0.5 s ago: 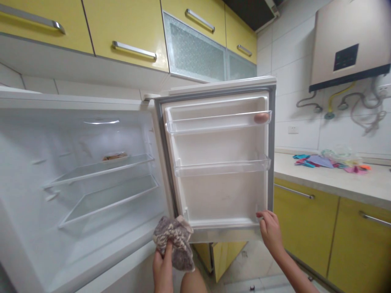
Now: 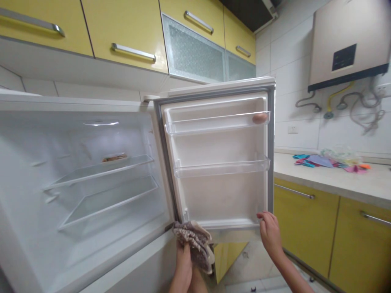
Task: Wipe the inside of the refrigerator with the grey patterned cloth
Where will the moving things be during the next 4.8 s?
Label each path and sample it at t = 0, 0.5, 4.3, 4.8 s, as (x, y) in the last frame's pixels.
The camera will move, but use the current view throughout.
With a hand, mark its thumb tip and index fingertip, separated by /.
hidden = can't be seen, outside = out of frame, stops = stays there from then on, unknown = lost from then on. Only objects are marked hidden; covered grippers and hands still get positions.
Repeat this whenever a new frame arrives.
grey patterned cloth: (194, 243) (220, 242) (268, 249) (262, 252)
left hand: (186, 235)/(185, 233) (218, 245)/(219, 245) (266, 240)/(270, 237) (265, 244)/(262, 245)
right hand: (262, 220)/(257, 218) (260, 225)/(255, 222) (271, 235)/(261, 229) (271, 234)/(262, 229)

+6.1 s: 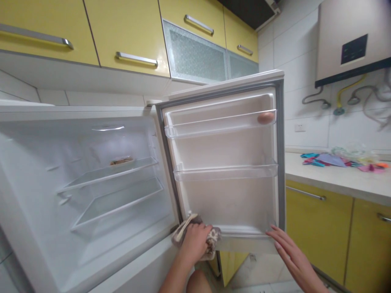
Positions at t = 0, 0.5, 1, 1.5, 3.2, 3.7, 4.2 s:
grey patterned cloth: (197, 236) (242, 244) (245, 245) (202, 241) (239, 242) (207, 240) (225, 237)
left hand: (205, 246)/(212, 231) (264, 259)/(257, 239) (269, 259)/(260, 240) (199, 244)/(205, 234) (234, 245)/(240, 239) (202, 235)/(210, 233) (225, 241)/(228, 230)
right hand: (275, 246)/(267, 234) (281, 248)/(276, 226) (271, 248)/(273, 225) (271, 250)/(270, 228) (275, 258)/(266, 237) (276, 259)/(268, 237) (275, 257)/(269, 233)

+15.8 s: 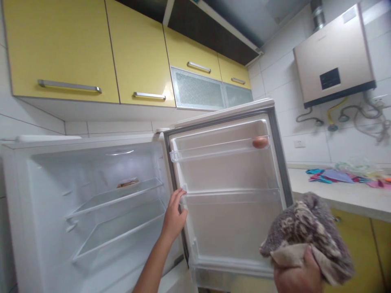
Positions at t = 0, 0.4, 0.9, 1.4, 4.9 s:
grey patterned cloth: (307, 238) (276, 202) (193, 203) (198, 207) hidden
left hand: (182, 209)/(187, 193) (180, 209)/(186, 193) (171, 186)/(175, 182) (188, 186)/(193, 188) (189, 204)/(192, 191)
right hand: (285, 240)/(289, 245) (249, 213)/(258, 194) (184, 220)/(174, 208) (189, 222)/(178, 209) unknown

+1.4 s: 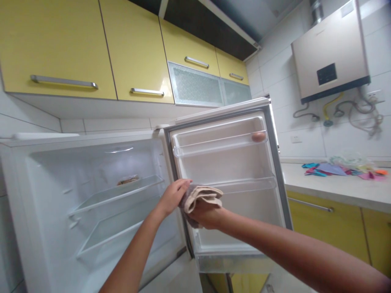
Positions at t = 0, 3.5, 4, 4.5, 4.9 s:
grey patterned cloth: (200, 201) hidden hidden (260, 199) (232, 193)
left hand: (190, 181)/(194, 183) (191, 199)/(193, 186) (193, 194)/(194, 187) (194, 196)/(194, 187) (187, 191)/(186, 180)

